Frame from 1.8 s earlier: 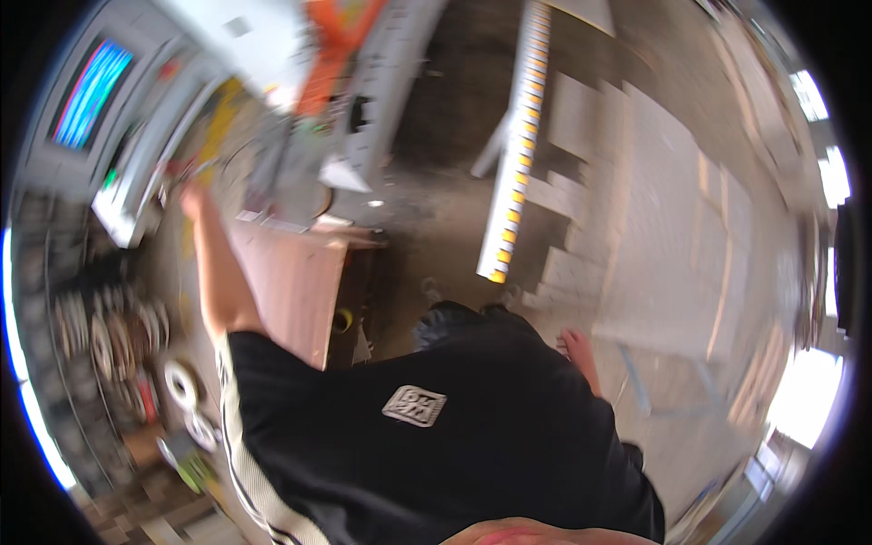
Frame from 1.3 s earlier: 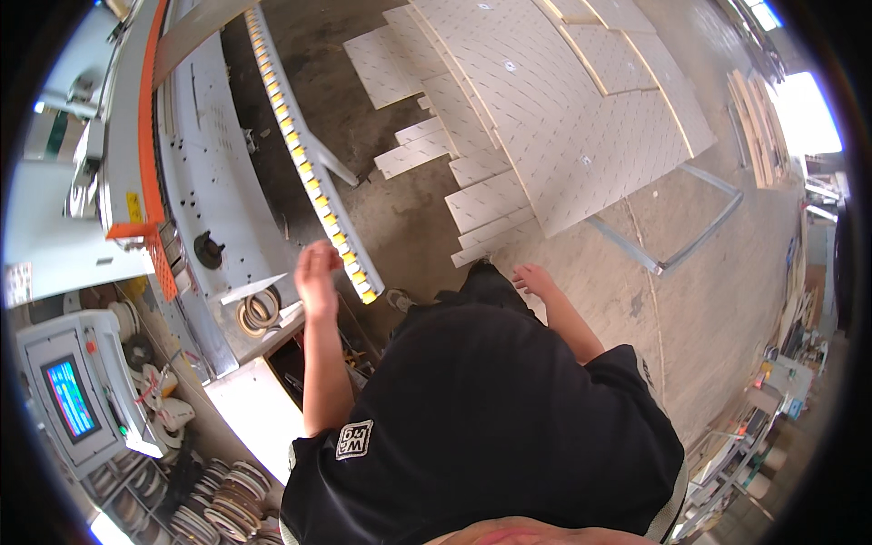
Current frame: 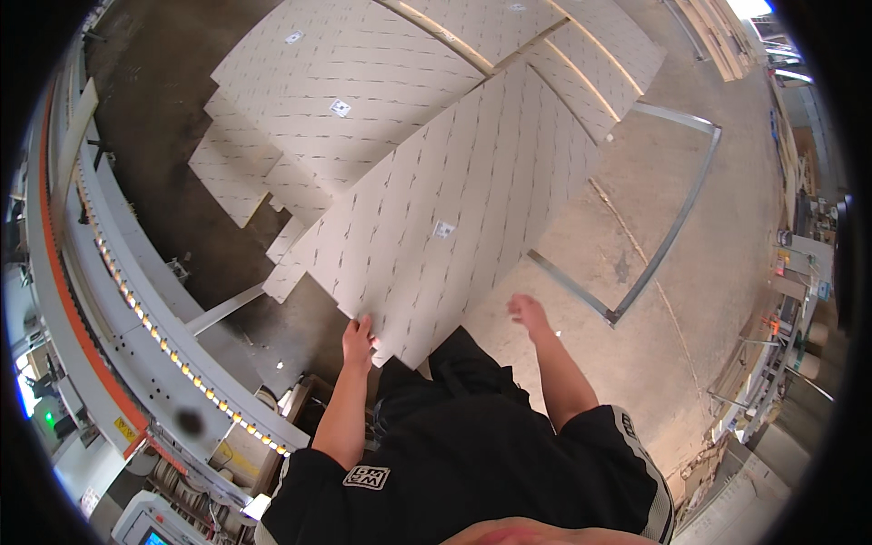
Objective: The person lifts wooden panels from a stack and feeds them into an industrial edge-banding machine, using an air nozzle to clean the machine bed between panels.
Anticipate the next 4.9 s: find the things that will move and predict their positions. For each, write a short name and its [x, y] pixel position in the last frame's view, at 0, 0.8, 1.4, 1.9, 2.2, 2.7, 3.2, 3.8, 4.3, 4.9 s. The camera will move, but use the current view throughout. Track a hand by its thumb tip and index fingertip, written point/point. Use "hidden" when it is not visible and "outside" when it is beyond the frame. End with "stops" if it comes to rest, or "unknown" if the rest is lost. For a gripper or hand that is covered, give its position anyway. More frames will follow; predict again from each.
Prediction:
long beige wooden panel: [443, 218] [330, 327] [244, 417] [234, 412] [228, 413] [229, 407] [187, 358] [142, 310] stops
squarish beige wooden panel: [365, 95] [365, 95] [365, 95] [365, 95] [365, 95] [365, 95] [365, 95] [365, 95] [365, 95] [379, 118]
left hand: [367, 317]/[371, 320] [249, 423]/[265, 423] [237, 478]/[234, 479] [246, 467]/[235, 466] [238, 467]/[228, 465] [236, 465]/[226, 464] [201, 446]/[193, 444] [294, 422]/[295, 413] [352, 254]/[358, 251] [356, 195]/[352, 202]
right hand: [516, 295]/[510, 299] [499, 270]/[483, 260] [351, 366]/[352, 367] [343, 365]/[354, 362] [338, 369]/[348, 368] [335, 366]/[348, 357] [271, 340]/[285, 326] [446, 385]/[455, 384] [484, 351]/[484, 354] [519, 353]/[517, 355]

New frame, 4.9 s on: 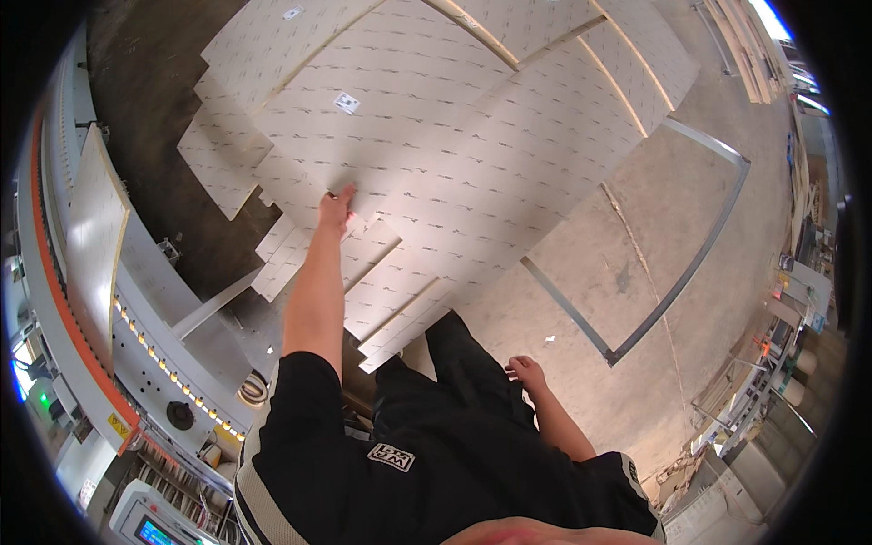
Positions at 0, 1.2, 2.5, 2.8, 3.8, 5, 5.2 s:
squarish beige wooden panel: [381, 102] [322, 305] [226, 438] [218, 444] [166, 402] [105, 290] [105, 290]
left hand: [352, 183]/[348, 190] [280, 377]/[294, 382] [282, 461]/[288, 451] [266, 461]/[268, 448] [207, 423]/[212, 411] [280, 168]/[287, 179] [261, 125]/[256, 124]
right hand: [511, 359]/[508, 360] [470, 217]/[473, 229] [264, 408]/[270, 393] [262, 435]/[262, 416] [198, 407]/[200, 395] [408, 206]/[435, 180] [405, 206]/[430, 184]

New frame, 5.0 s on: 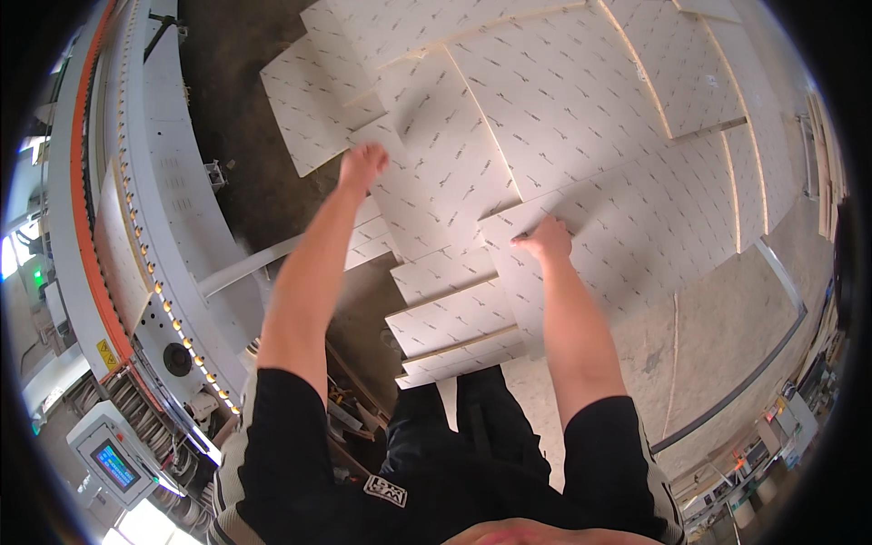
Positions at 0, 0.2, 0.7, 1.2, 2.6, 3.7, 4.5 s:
squarish beige wooden panel: [436, 19] [436, 19] outside [467, 83] [231, 428] [198, 423] [148, 355]
left hand: [380, 145]/[385, 162] [366, 82]/[358, 78] [388, 53]/[378, 61] [400, 207]/[400, 192] [259, 468]/[252, 456] [252, 435]/[259, 422] [203, 357]/[210, 354]
right hand: [513, 246]/[547, 226] [511, 245]/[542, 229] [508, 248]/[537, 233] [509, 246]/[539, 227] [308, 382]/[322, 371] [260, 439]/[264, 418] [302, 420]/[306, 402]

